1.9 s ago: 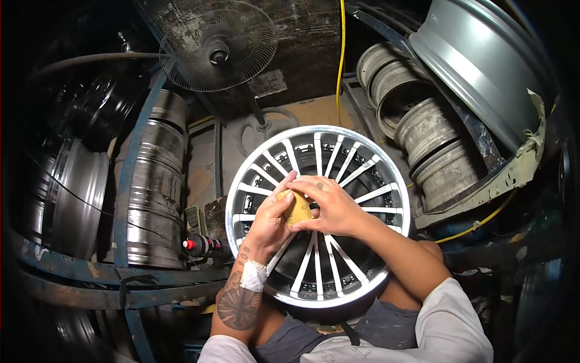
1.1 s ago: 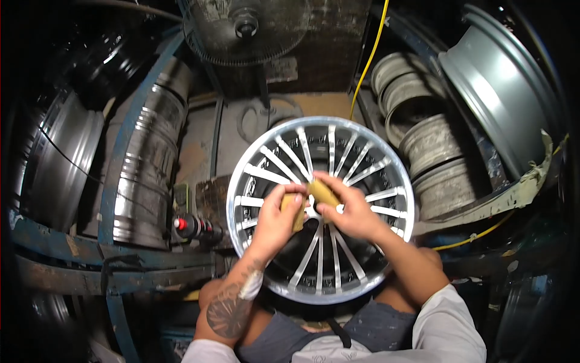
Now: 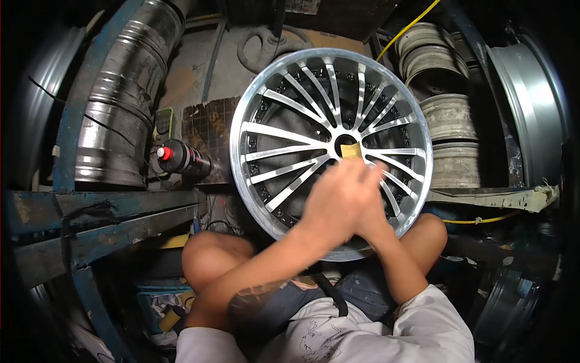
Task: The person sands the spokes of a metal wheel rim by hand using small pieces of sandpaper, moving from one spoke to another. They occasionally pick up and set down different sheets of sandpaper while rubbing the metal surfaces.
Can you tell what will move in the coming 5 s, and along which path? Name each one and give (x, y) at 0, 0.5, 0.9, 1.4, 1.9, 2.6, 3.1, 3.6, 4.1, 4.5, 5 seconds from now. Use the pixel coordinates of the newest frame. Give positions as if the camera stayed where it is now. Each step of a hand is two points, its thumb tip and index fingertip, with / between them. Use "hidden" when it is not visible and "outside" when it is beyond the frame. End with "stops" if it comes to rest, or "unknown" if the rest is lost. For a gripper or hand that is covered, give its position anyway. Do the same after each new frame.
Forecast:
yellow-backed sandpaper piece: (324, 164) (301, 164) (303, 165) (303, 166) (305, 156) (300, 164) (301, 166) (307, 160) (315, 187) (323, 214) (333, 251)
left hand: (370, 189)/(377, 169) (395, 205)/(394, 197) (388, 216)/(387, 209) (384, 218)/(385, 211) (379, 217)/(378, 211) (376, 227)/(376, 221) (379, 230)/(379, 225) (365, 319)/(362, 319) (318, 297)/(313, 290) (330, 287)/(326, 281) (330, 294)/(327, 289)
right hand: (335, 193)/(337, 175) (310, 180)/(295, 166) (307, 180)/(297, 168) (314, 179)/(297, 164) (320, 173)/(301, 159) (310, 182)/(299, 171) (306, 180)/(295, 169) (317, 177)/(300, 162) (313, 255)/(291, 246) (316, 266)/(299, 261) (337, 268)/(326, 258)

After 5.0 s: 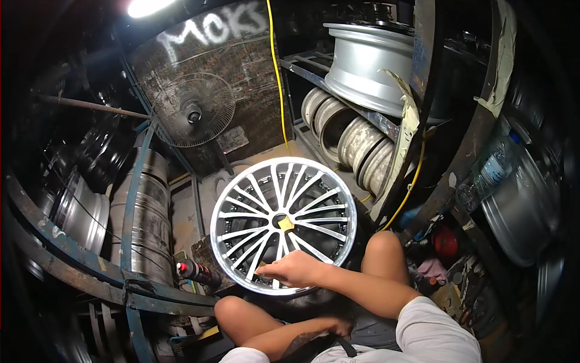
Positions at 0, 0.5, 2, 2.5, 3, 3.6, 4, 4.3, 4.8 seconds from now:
yellow-backed sandpaper piece: (260, 269) (255, 267) (255, 245) (251, 241) (255, 235) (258, 242) (258, 247) (252, 250) (250, 247)
left hand: (346, 331)/(343, 329) (341, 326)/(339, 322) (324, 246)/(326, 249) (322, 242)/(322, 244) (328, 246)/(327, 244) (337, 252)/(336, 248) (333, 248)/(331, 243) (331, 249)/(330, 243) (327, 246)/(327, 242)
right hand: (270, 279)/(259, 274) (266, 276)/(260, 267) (265, 254)/(252, 248) (260, 249)/(248, 244) (264, 245)/(253, 241) (266, 249)/(256, 245) (260, 257)/(256, 249) (247, 254)/(246, 255) (254, 252)/(249, 246)

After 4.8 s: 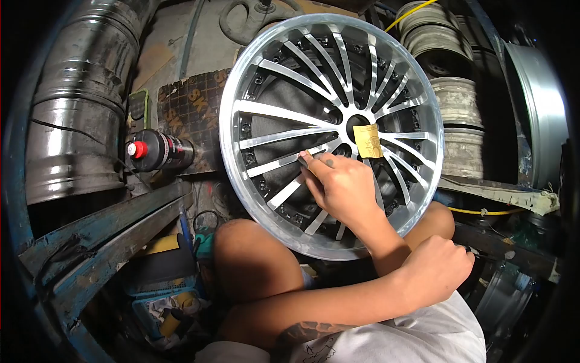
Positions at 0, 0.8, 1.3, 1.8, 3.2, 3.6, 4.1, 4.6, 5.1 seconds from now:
yellow-backed sandpaper piece: (304, 160) (310, 162) (310, 162) (316, 152) (306, 164) (313, 159) (321, 153) (323, 164) (319, 155)
left hand: (452, 269)/(454, 262) (446, 270)/(448, 265) (447, 270)/(447, 265) (447, 268)/(444, 265) (445, 268)/(444, 264) (445, 268)/(444, 265) (443, 268)/(442, 263) (447, 268)/(445, 265) (445, 272)/(444, 268)
right hand: (309, 174)/(305, 158) (319, 174)/(305, 154) (307, 168)/(307, 159) (314, 166)/(319, 166) (325, 179)/(310, 165) (328, 173)/(312, 155) (329, 166)/(317, 153) (334, 170)/(321, 158) (334, 171)/(321, 152)

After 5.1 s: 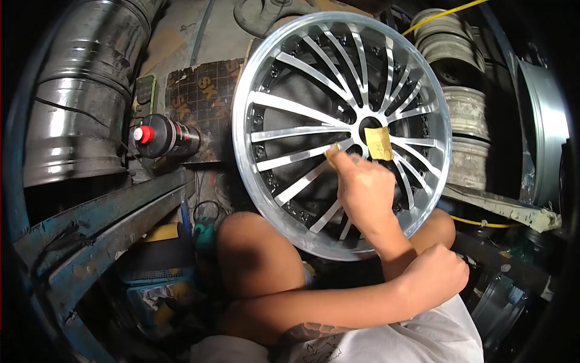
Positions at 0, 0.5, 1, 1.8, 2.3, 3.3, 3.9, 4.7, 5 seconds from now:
yellow-backed sandpaper piece: (332, 154) (349, 152) (333, 155) (332, 151) (325, 149) (330, 156) (315, 152) (401, 191) (379, 219)
left hand: (444, 279)/(443, 275) (443, 277)/(441, 274) (445, 276)/(444, 272) (441, 276)/(439, 273) (442, 279)/(442, 274) (443, 281)/(441, 278) (442, 280)/(440, 277) (442, 273)/(438, 267) (423, 273)/(422, 266)
right hand: (345, 171)/(334, 151) (353, 174)/(348, 156) (330, 168)/(333, 154) (332, 164)/(325, 157) (328, 164)/(324, 154) (328, 165)/(324, 157) (327, 171)/(312, 156) (387, 195)/(397, 194) (367, 228)/(382, 228)

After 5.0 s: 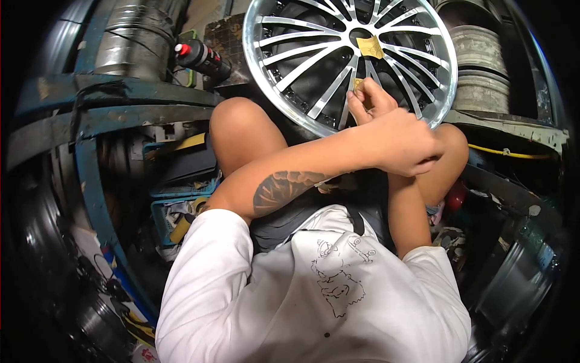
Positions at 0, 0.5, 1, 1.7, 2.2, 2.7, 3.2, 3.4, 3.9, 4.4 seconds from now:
yellow-backed sandpaper piece: (358, 86) (333, 84) (322, 43) (321, 48) (316, 45) (323, 36) (322, 42) (324, 45) (321, 41) (315, 38)
left hand: (424, 163)/(421, 153) (393, 222)/(393, 211) (445, 187)/(442, 181) (457, 161)/(451, 160) (459, 140)/(455, 137) (456, 157)/(452, 151) (458, 157)/(453, 152) (456, 154)/(452, 150) (456, 150)/(450, 146) (457, 150)/(454, 145)
right hand: (347, 94)/(364, 97) (334, 100)/(338, 91) (315, 55)/(312, 43) (319, 59)/(315, 50) (318, 54)/(311, 47) (325, 46)/(316, 37) (326, 51)/(315, 44) (325, 54)/(317, 46) (321, 49)/(314, 44) (320, 50)/(307, 38)

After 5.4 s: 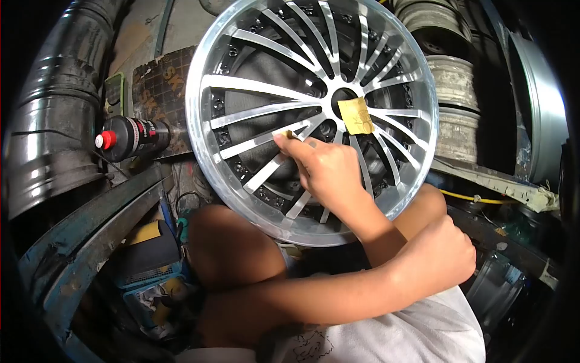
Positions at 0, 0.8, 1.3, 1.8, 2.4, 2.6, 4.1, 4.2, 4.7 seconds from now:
yellow-backed sandpaper piece: (288, 136) (279, 128) (293, 134) (313, 158) (285, 134) (278, 135) (283, 130) (286, 138) (296, 132)
right hand: (298, 160)/(278, 139) (294, 149)/(280, 130) (308, 159)/(288, 141) (307, 166)/(301, 145) (286, 150)/(287, 136) (290, 150)/(282, 136) (300, 146)/(290, 131) (307, 154)/(294, 140) (314, 148)/(300, 137)

